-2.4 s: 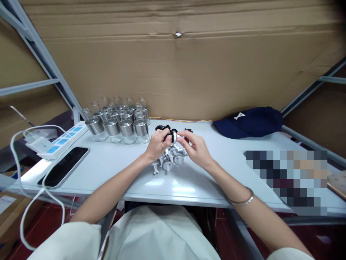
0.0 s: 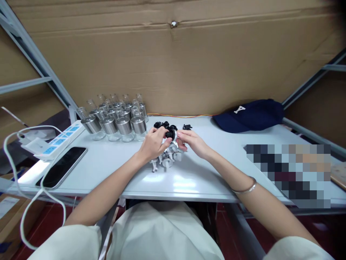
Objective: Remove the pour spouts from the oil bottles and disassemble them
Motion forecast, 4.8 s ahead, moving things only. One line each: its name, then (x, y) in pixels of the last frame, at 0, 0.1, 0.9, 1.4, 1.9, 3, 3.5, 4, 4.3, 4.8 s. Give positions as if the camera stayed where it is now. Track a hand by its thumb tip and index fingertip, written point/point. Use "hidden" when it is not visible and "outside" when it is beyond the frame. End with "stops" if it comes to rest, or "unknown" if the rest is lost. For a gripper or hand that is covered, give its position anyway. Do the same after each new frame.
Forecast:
silver metal pour spout: (176, 135) (177, 138) (174, 136) (173, 135) (174, 133) (183, 124) (190, 117) (189, 117) (185, 121) (191, 144)
black round spout plug: (171, 134) (172, 137) (170, 135) (169, 133) (170, 133) (155, 122) (163, 120) hidden hidden hidden
left hand: (171, 138)/(169, 136) (172, 140)/(170, 135) (171, 136)/(167, 134) (169, 133)/(166, 134) (169, 134)/(168, 131) (158, 123)/(158, 122) (160, 123)/(164, 119) unknown
right hand: (175, 133)/(180, 143) (175, 135)/(182, 145) (174, 134)/(175, 144) (174, 134)/(174, 143) (176, 136)/(178, 139) (186, 127)/(183, 127) (194, 120)/(188, 119) (194, 121)/(187, 119) (189, 124)/(184, 122) (189, 142)/(185, 144)

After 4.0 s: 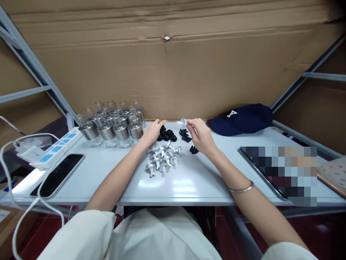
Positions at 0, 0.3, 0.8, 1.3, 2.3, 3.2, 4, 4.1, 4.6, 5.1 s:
silver metal pour spout: (184, 123) (180, 127) (186, 148) (181, 150) hidden hidden hidden hidden hidden hidden
right hand: (188, 126)/(182, 125) (184, 129)/(179, 127) (185, 147)/(181, 149) (184, 150)/(181, 147) (172, 176)/(163, 140) (163, 174)/(158, 143) (169, 180)/(160, 141) (167, 180)/(159, 141) (162, 173)/(158, 140) (165, 169)/(161, 137)

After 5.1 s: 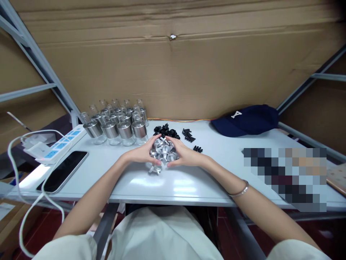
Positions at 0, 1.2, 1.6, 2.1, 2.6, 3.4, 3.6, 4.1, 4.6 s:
pile of silver metal spouts: (163, 152) (163, 145) stops
silver metal pour spout: hidden (181, 154) (180, 154) (182, 149) (180, 150) (181, 146) stops
left hand: (161, 167)/(161, 135) (177, 152)/(168, 160) (175, 153)/(167, 161) (183, 163)/(185, 149) (182, 164)/(183, 157) (181, 157)/(183, 152) stops
right hand: (168, 168)/(164, 136) (186, 154)/(187, 153) (185, 158)/(186, 158) (183, 151)/(184, 150) (181, 150)/(181, 151) (201, 141)/(201, 144) (194, 143)/(197, 146) (193, 140)/(197, 145) (198, 144)/(197, 145)

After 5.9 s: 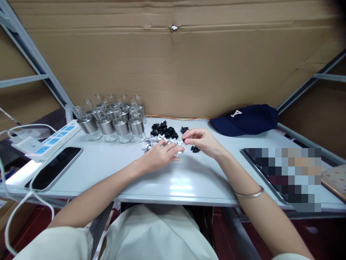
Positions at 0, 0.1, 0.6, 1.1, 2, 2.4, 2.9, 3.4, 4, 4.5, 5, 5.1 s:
silver metal pour spout: (180, 146) (180, 146) (182, 147) (182, 147) (180, 144) (178, 147) (187, 132) (188, 131) (191, 128) (179, 138) (176, 140) (176, 140)
small black spout tube: (183, 140) (183, 140) hidden hidden hidden hidden (182, 130) (183, 129) (184, 129) (174, 138) hidden hidden
black round spout plug: hidden hidden hidden hidden hidden hidden hidden hidden (164, 125) (165, 138) (167, 140) (168, 140)
left hand: (179, 158)/(182, 152) (179, 157)/(182, 151) (181, 160)/(185, 152) (180, 161)/(185, 152) (177, 157)/(181, 150) (179, 157)/(181, 147) (164, 128)/(165, 129) (167, 128)/(166, 130) (167, 126)/(168, 127) (163, 137)/(161, 137) (165, 139)/(162, 139) (166, 140)/(163, 139)
right hand: (183, 142)/(183, 139) (185, 140)/(182, 139) (187, 143)/(176, 143) (187, 143)/(179, 144) (182, 147)/(177, 143) (178, 143)/(179, 145) (189, 128)/(191, 130) (190, 127)/(191, 129) (194, 125)/(195, 127) (181, 137)/(183, 137) (178, 141)/(183, 140) (178, 141)/(183, 140)

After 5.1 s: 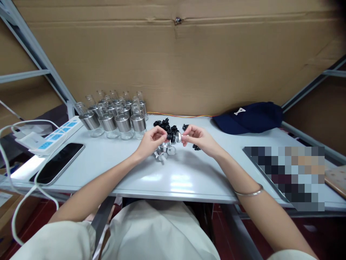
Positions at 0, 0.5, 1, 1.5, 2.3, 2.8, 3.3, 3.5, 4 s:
silver metal pour spout: (179, 137) (179, 138) (178, 140) (177, 143) (177, 140) (176, 142) (175, 145) stops
black round spout plug: (170, 136) (173, 139) (173, 140) (174, 143) (176, 142) (176, 144) (175, 146) stops
left hand: (169, 137)/(165, 136) (172, 143)/(170, 137) (172, 145)/(171, 138) (174, 145)/(172, 141) (176, 143)/(173, 136) (178, 149)/(173, 142) (173, 154)/(173, 145) (172, 154)/(173, 146) (171, 154)/(172, 147)
right hand: (181, 138)/(186, 137) (181, 139)/(186, 138) (179, 140)/(185, 140) (178, 145)/(181, 144) (178, 145)/(176, 139) (176, 150)/(176, 143) (178, 154)/(176, 143) stops

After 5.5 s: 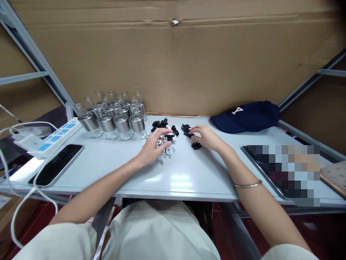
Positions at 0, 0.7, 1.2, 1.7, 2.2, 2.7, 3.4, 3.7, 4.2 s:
silver metal pour spout: (170, 136) (169, 136) (170, 138) (172, 141) (174, 144) (175, 144) (174, 142) stops
black round spout plug: (169, 139) (168, 140) (168, 143) (169, 146) (171, 148) (172, 149) (171, 147) stops
small black spout cap: (190, 135) (190, 133) (189, 126) (180, 131) (179, 133) (177, 134) stops
left hand: (170, 142)/(173, 133) (171, 145)/(173, 136) (172, 147)/(171, 128) (174, 151)/(175, 132) (176, 154)/(177, 133) (175, 157)/(176, 132) (175, 153)/(174, 127) stops
right hand: (191, 136)/(187, 136) (194, 134)/(192, 135) (191, 125)/(186, 125) (184, 130)/(179, 128) (181, 133)/(181, 135) (179, 136)/(179, 139) (180, 134)/(176, 132) stops

